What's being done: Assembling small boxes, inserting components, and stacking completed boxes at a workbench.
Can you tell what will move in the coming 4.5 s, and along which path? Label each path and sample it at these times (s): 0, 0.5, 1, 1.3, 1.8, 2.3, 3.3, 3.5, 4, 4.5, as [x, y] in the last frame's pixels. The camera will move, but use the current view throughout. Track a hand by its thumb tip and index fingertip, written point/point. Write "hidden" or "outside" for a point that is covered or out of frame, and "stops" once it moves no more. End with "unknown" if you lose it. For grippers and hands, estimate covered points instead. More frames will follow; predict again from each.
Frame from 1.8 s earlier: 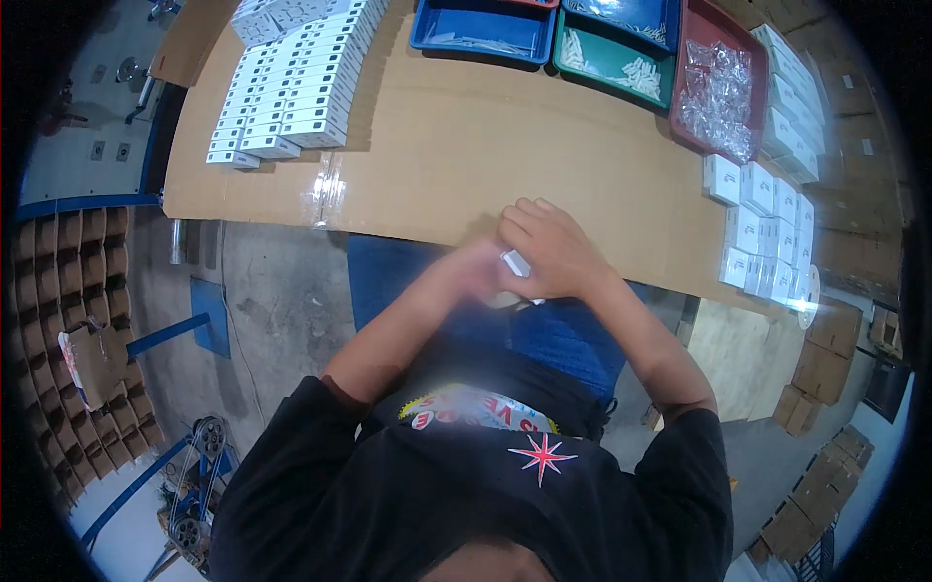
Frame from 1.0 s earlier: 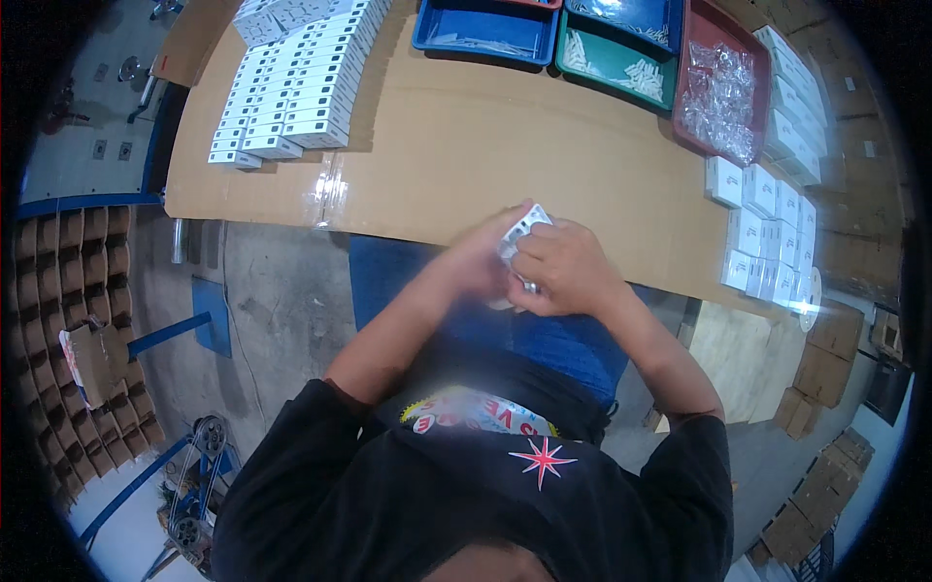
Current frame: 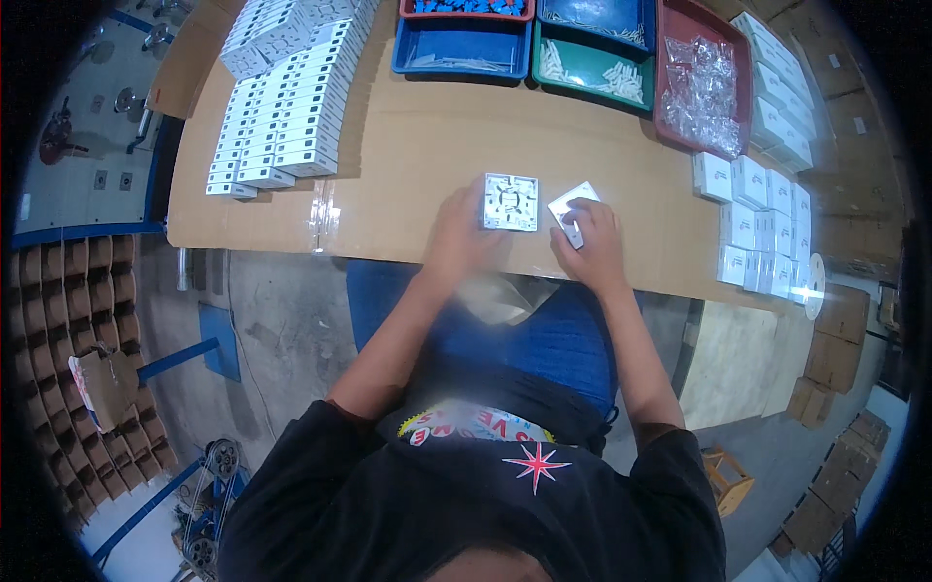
small clear plastic bag: hidden hidden hidden [688, 124] [676, 135] [538, 239] [519, 239] [514, 236] [507, 250] [507, 248]
left hand: [502, 230]/[484, 174] [490, 232]/[472, 181] [474, 232]/[465, 192] [471, 227]/[453, 185] [471, 220]/[457, 187] [527, 240]/[516, 203] [506, 230]/[510, 234] [502, 225]/[508, 228] [515, 264]/[519, 229] [514, 264]/[521, 233]
right hand: [560, 231]/[571, 222] [626, 173]/[631, 170] [684, 128]/[694, 118] [679, 126]/[687, 116] [683, 134]/[683, 132] [544, 243]/[536, 207] [531, 235]/[530, 221] [531, 229]/[527, 225] [528, 240]/[529, 234] [529, 243]/[535, 235]

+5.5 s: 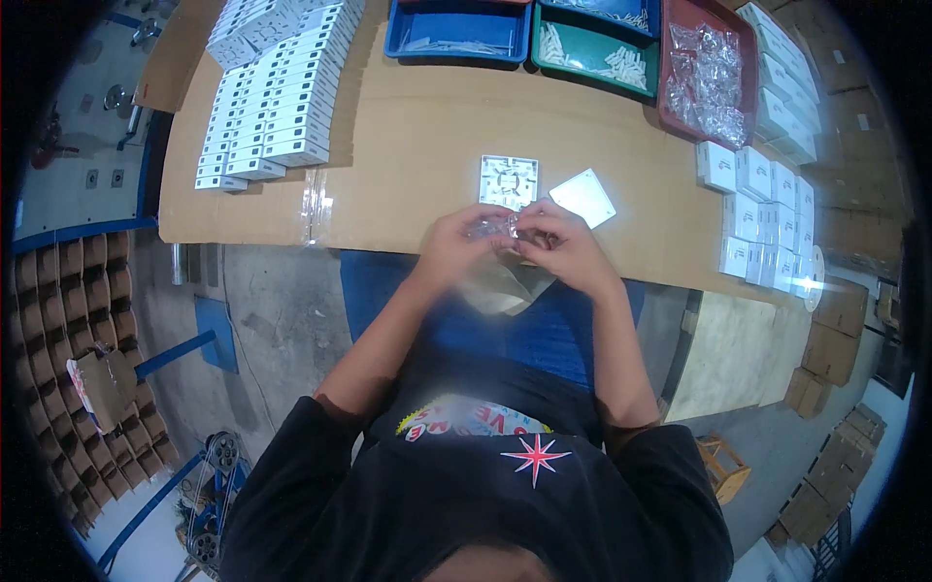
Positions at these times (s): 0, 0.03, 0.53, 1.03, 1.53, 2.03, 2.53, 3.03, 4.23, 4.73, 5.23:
small clear plastic bag: [495, 228] [496, 229] [484, 214] [463, 205] [454, 205] [476, 192] [464, 197] [469, 197] [458, 205] [461, 204] [468, 195]
white wall plug: hidden hidden hidden hidden [572, 68] [505, 177] [480, 189] hidden hidden hidden hidden
white wall plug: hidden hidden hidden hidden hidden hidden hidden hidden [555, 56] [564, 56] [535, 128]
left hand: [507, 242]/[509, 215] [508, 242]/[511, 216] [489, 227]/[486, 206] [476, 206]/[470, 188] [476, 205]/[465, 185] [489, 203]/[477, 176] [486, 204]/[476, 175] [477, 197]/[479, 177] [456, 195]/[467, 196] [455, 196]/[466, 198] [462, 189]/[472, 192]
right hand: [523, 243]/[516, 233] [523, 243]/[517, 232] [545, 176]/[540, 162] [563, 49]/[563, 34] [559, 67]/[562, 55] [502, 181]/[507, 172] [486, 192]/[487, 189] [490, 195]/[488, 191] [559, 55]/[562, 55] [564, 57]/[570, 56] [533, 130]/[536, 115]

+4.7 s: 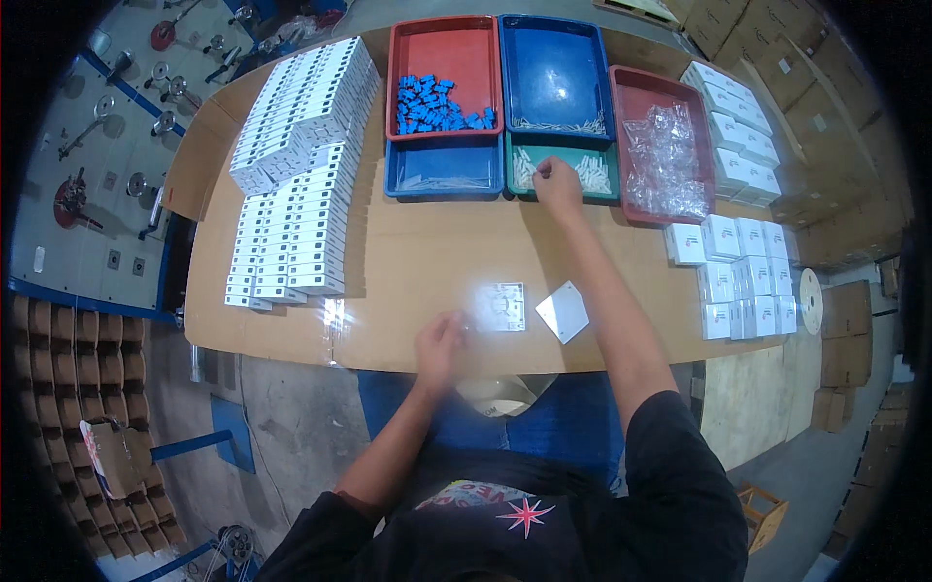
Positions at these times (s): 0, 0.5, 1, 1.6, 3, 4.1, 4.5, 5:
white wall plug: [536, 172] [515, 250] [487, 307] [485, 308] hidden hidden hidden hidden
left hand: [454, 317]/[465, 317] [460, 310]/[469, 311] [468, 315]/[471, 308] [475, 316]/[472, 307] [469, 313]/[474, 306] [461, 323]/[466, 322] stops
right hand: [536, 173]/[540, 170] [514, 252]/[515, 237] [488, 310]/[491, 302] [487, 310]/[489, 306] [487, 316]/[489, 312] [543, 123]/[536, 120] stops

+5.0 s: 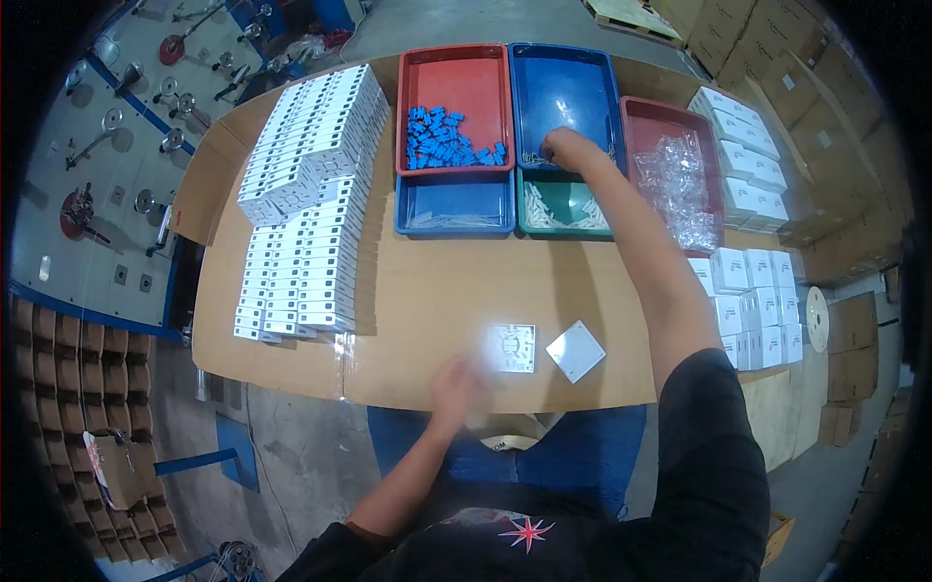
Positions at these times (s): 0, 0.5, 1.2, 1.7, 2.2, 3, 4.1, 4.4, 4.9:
small metal screws: hidden [554, 151] [498, 352] [495, 352] [493, 356] [510, 385] [497, 350] [494, 356] hidden
right hand: [553, 158]/[546, 157] [555, 159]/[553, 151] [504, 358]/[500, 350] [501, 356]/[501, 351] [507, 360]/[498, 353] [515, 347]/[513, 338] [504, 357]/[499, 351] [502, 354]/[500, 349] [495, 354]/[494, 349]

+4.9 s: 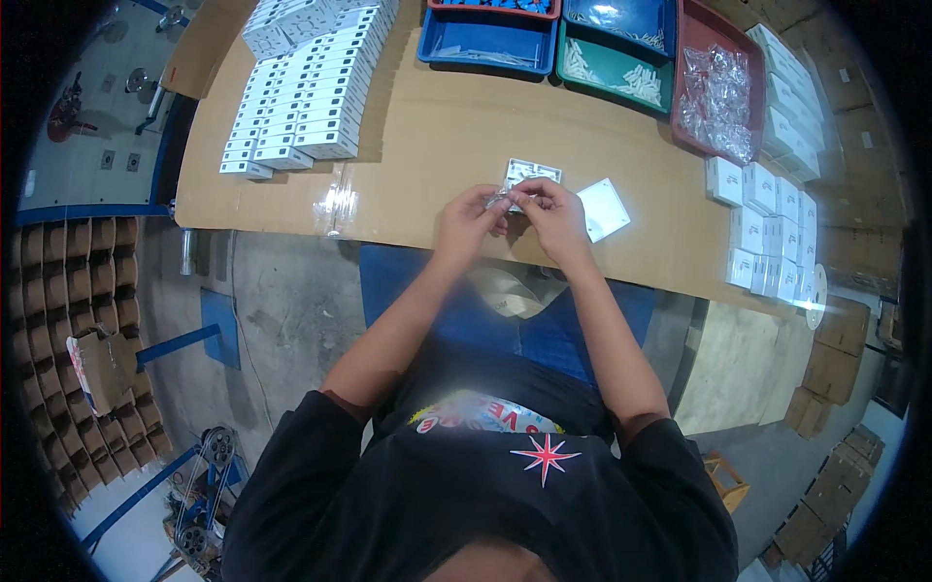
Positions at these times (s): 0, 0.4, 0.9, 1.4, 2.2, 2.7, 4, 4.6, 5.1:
thin clear sleeve tube: hidden hidden hidden hidden [526, 56] [525, 149] [506, 193] hidden hidden
right hand: [513, 195]/[512, 191] [507, 208]/[508, 198] [528, 196]/[534, 192] [523, 188]/[524, 182] [539, 59]/[532, 58] [538, 147]/[537, 143] [511, 200]/[511, 194] [523, 199]/[523, 192] [522, 206]/[523, 202]

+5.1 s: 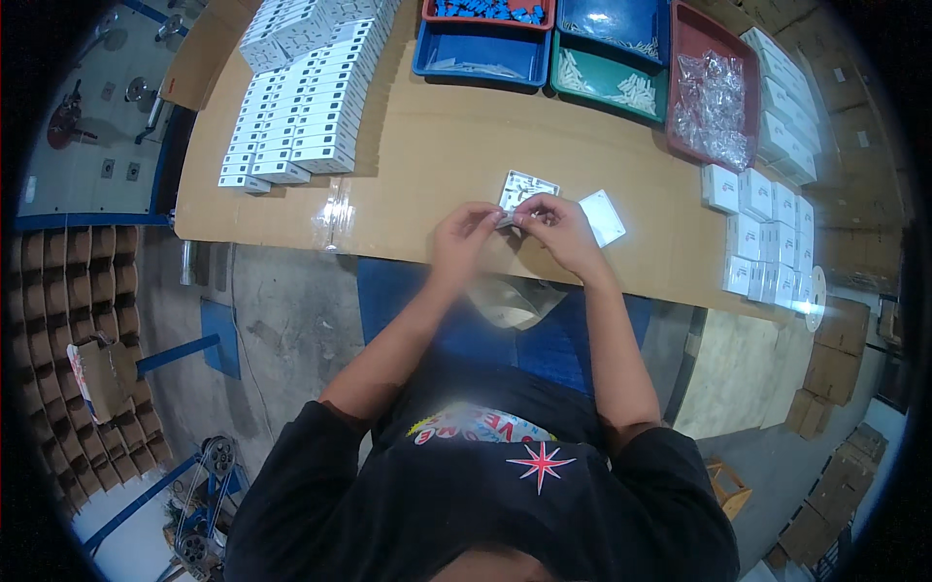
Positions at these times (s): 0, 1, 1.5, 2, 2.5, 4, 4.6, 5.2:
white square box base: [527, 196] [527, 196] [527, 196] [527, 196] [526, 203] [495, 189] [490, 189] [501, 190]
small clear plastic bag: [507, 221] [502, 226] [523, 253] [532, 210] [524, 201] hidden hidden hidden
left hand: [495, 217]/[496, 209] [492, 218]/[494, 212] [514, 243]/[515, 240] [525, 212]/[525, 199] [514, 194]/[515, 186] [484, 213]/[467, 175] [484, 226]/[465, 183] [485, 231]/[468, 182]
right hand: [518, 219]/[518, 215] [509, 223]/[514, 219] [533, 248]/[535, 244] [539, 206]/[533, 201] [544, 207]/[541, 198] [546, 126]/[542, 119] [531, 26]/[529, 17] [531, 20]/[530, 13]

